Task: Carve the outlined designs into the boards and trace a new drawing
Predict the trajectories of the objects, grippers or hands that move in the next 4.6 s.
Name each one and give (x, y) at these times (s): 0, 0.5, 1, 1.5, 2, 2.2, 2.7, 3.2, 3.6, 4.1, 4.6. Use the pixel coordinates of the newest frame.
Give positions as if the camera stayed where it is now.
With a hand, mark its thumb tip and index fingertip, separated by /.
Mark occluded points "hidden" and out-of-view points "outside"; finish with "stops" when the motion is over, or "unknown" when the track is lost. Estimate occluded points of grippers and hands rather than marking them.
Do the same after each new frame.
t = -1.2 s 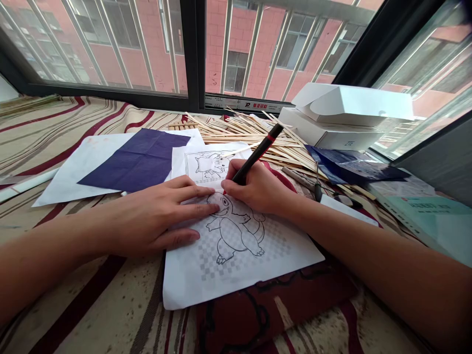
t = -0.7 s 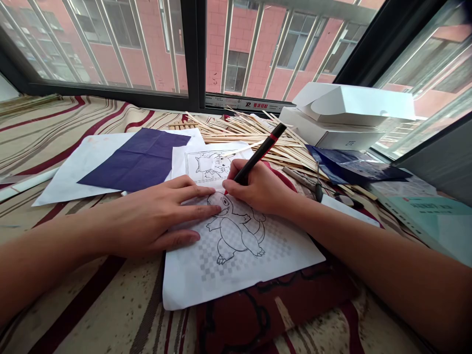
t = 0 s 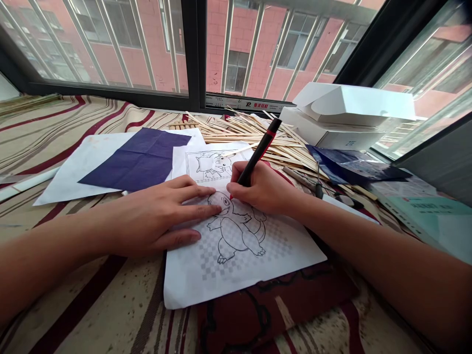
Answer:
black pen with red accents: (257, 156) (257, 155) (261, 155) (260, 159) (260, 160) (259, 158) (257, 157) (262, 159) (264, 161) stops
left hand: (195, 231)/(225, 210) (196, 231)/(225, 210) (195, 231)/(224, 210) (196, 233)/(225, 210) (196, 233)/(224, 210) (196, 233)/(224, 209) (207, 199)/(217, 191) (225, 184)/(232, 185) (228, 187)/(232, 188) (226, 188)/(231, 192) (229, 189)/(231, 194)
right hand: (228, 188)/(237, 189) (229, 193)/(237, 194) (229, 188)/(237, 189) (218, 186)/(231, 186) (223, 188)/(234, 187) (225, 188)/(236, 187) (226, 188)/(236, 188) (228, 187)/(239, 189) (228, 188)/(239, 189) (231, 190)/(240, 191) (232, 193)/(242, 194)

